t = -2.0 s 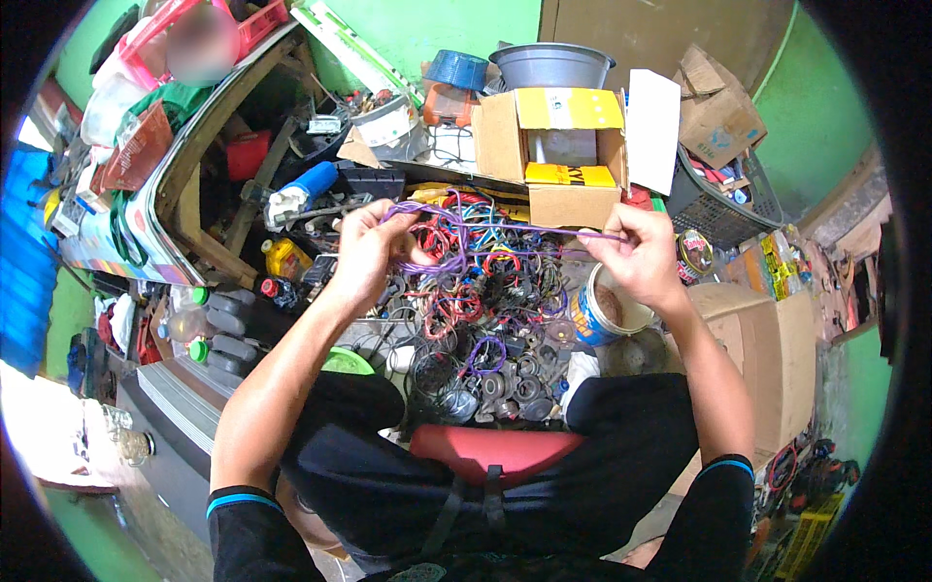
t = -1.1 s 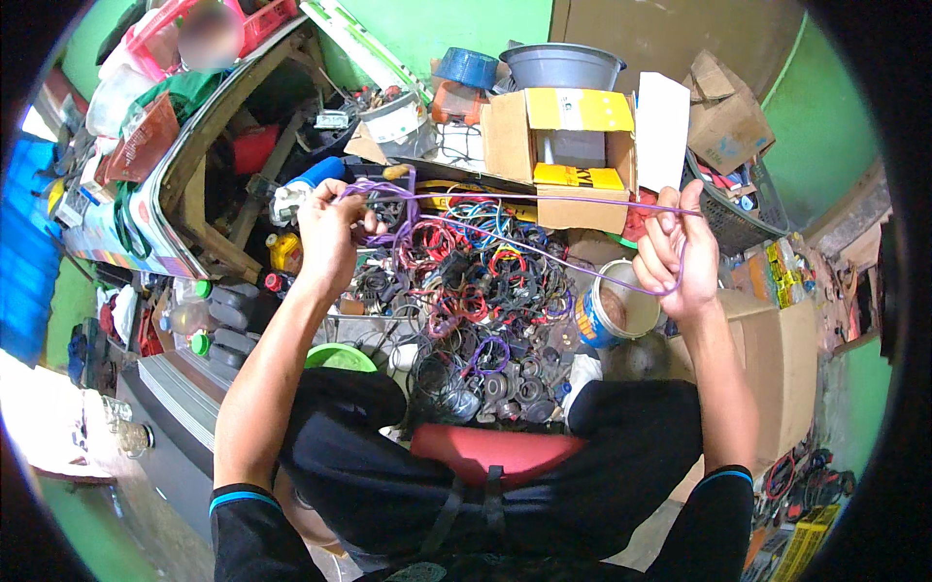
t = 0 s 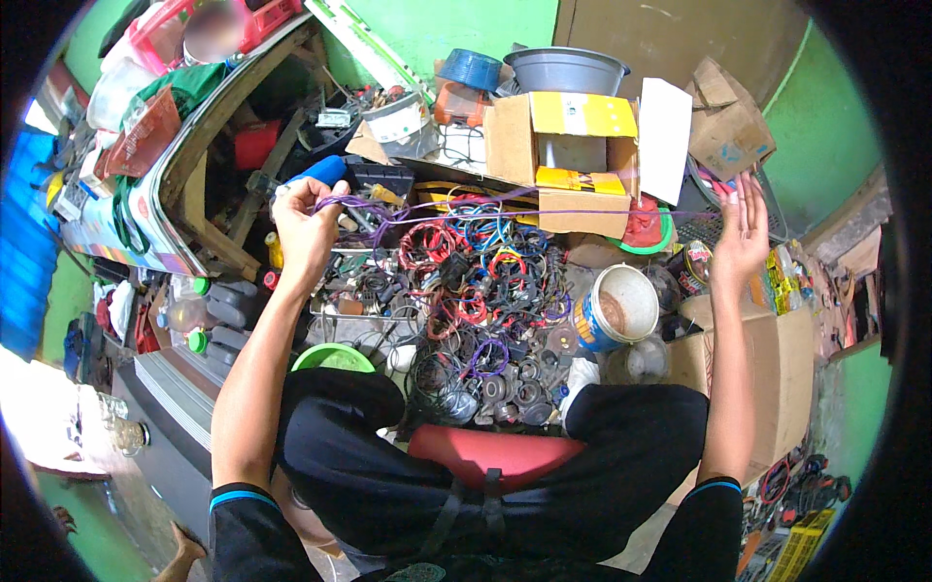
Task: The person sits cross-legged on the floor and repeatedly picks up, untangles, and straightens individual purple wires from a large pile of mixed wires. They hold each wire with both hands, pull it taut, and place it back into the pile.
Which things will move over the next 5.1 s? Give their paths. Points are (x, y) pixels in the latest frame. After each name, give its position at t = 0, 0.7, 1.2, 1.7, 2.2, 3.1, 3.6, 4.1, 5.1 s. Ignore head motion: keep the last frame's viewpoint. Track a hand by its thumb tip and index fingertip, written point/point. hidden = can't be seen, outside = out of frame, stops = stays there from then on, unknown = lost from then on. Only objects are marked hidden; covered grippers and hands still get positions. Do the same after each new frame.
purple wire with yellow connector: (422, 214) (431, 223) (435, 206) (464, 226) (457, 240) (374, 239) (458, 258) (359, 226) (471, 251)
left hand: (341, 184)/(326, 208) (328, 187)/(316, 205) (296, 176)/(283, 197) (306, 195)/(292, 200) (264, 211)/(262, 211) (338, 182)/(336, 206) (436, 218)/(436, 240) (315, 200)/(313, 215) (425, 227)/(420, 246)
right hand: (735, 196)/(737, 185) (685, 223)/(695, 215) (767, 242)/(761, 236) (793, 273)/(786, 267) (806, 286)/(799, 275) (631, 259)/(627, 231) (530, 267)/(517, 264) (741, 289)/(743, 296) (498, 294)/(496, 299)

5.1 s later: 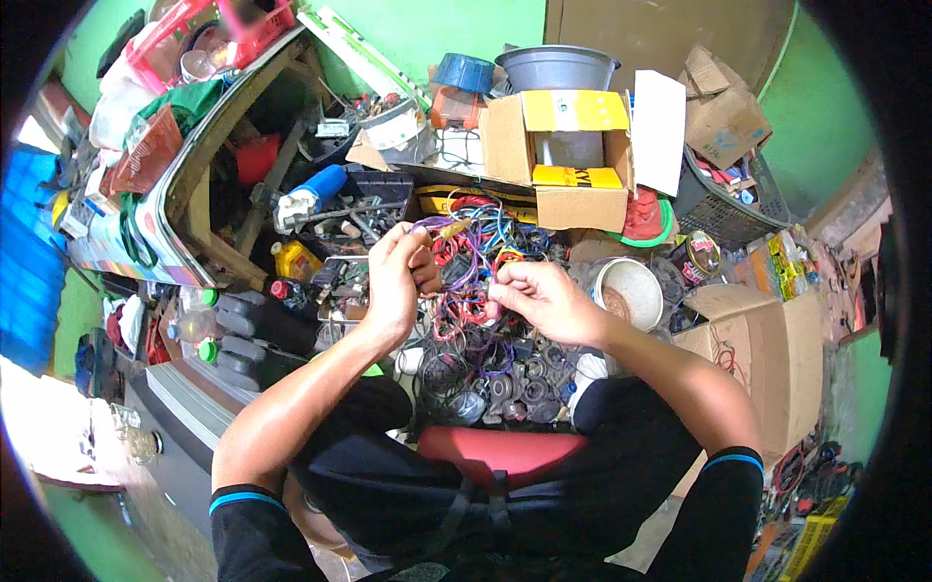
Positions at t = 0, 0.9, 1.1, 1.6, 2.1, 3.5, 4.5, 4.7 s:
purple wire with yellow connector: (466, 252) (483, 283) (488, 292) (483, 281) (481, 265) (424, 226) (459, 205) (469, 191)
left hand: (421, 230)/(417, 248) (466, 250)/(460, 275) (467, 257)/(457, 281) (465, 245)/(448, 274) (448, 251)/(436, 267) (354, 231)/(360, 208) (281, 222)/(282, 209) (277, 210)/(273, 200)
right hand: (495, 292)/(494, 298) (503, 291)/(500, 277) (503, 302)/(502, 292) (562, 262)/(531, 264) (573, 225)/(589, 227) (720, 170)/(680, 195) (752, 189)/(711, 209) (788, 188)/(757, 191)

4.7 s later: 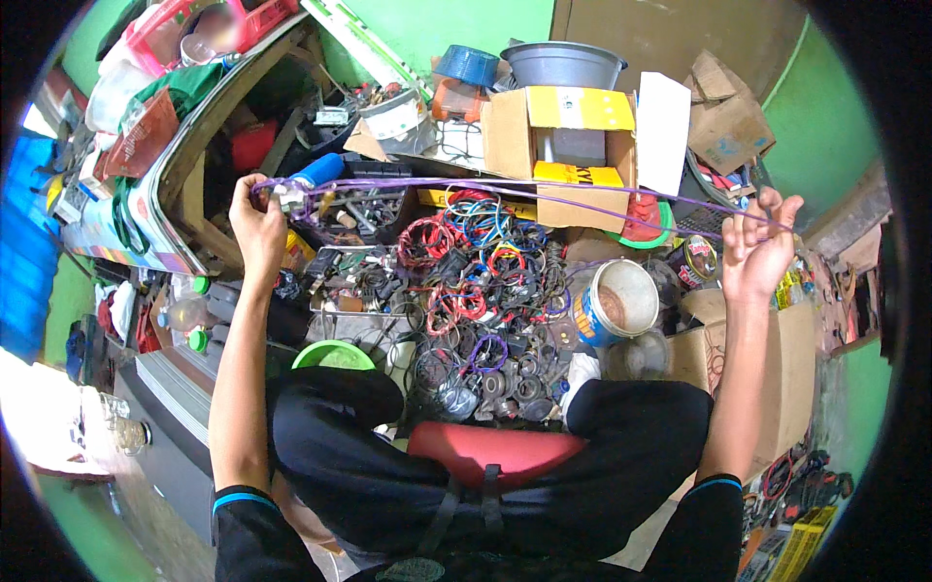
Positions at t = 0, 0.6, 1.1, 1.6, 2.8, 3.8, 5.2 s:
purple wire with yellow connector: (473, 185) (449, 227) (424, 207) (394, 248) (437, 266) (409, 256) (455, 231)
left hand: (272, 198)/(269, 188) (235, 175)/(241, 204) (201, 195)/(211, 212) (395, 173)/(386, 212) (443, 212)/(429, 246) (403, 198)/(388, 229) (426, 224)/(421, 215)
right hand: (793, 200)/(763, 201) (800, 199)/(767, 216) (760, 217)/(759, 226) (517, 286)/(514, 259) (488, 318)/(481, 270) (579, 254)/(577, 218) (528, 239)/(518, 247)

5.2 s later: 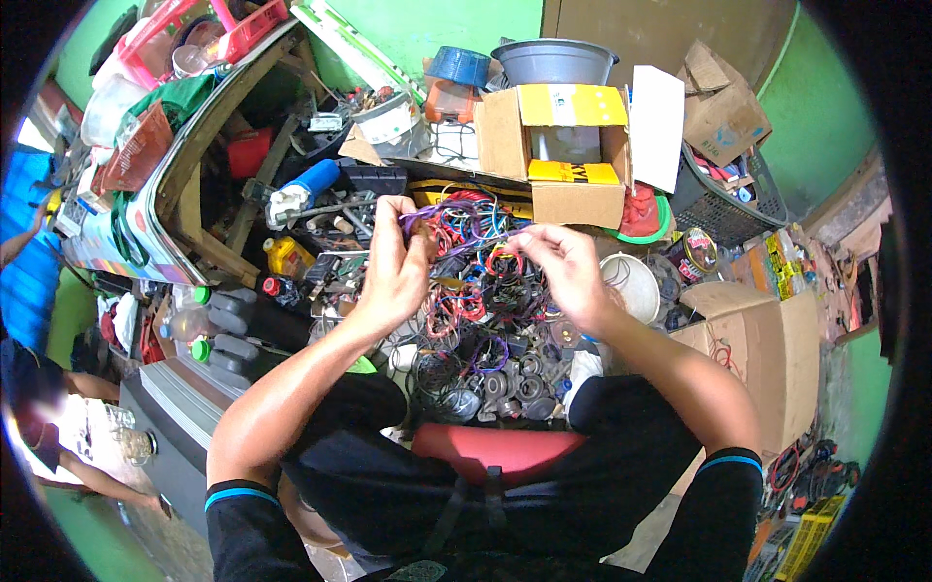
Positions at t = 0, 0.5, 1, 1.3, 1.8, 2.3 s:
purple wire with yellow connector: (449, 233) (429, 225) (457, 235) (468, 240) (469, 260) (455, 237)
left hand: (420, 227)/(414, 218) (386, 223)/(374, 209) (432, 245)/(423, 231) (449, 256)/(440, 236) (439, 253)/(430, 234) (408, 233)/(406, 220)
right hand: (523, 238)/(514, 246) (522, 258)/(519, 268) (521, 245)/(531, 244) (498, 269)/(506, 250) (500, 285)/(519, 271) (556, 240)/(567, 244)

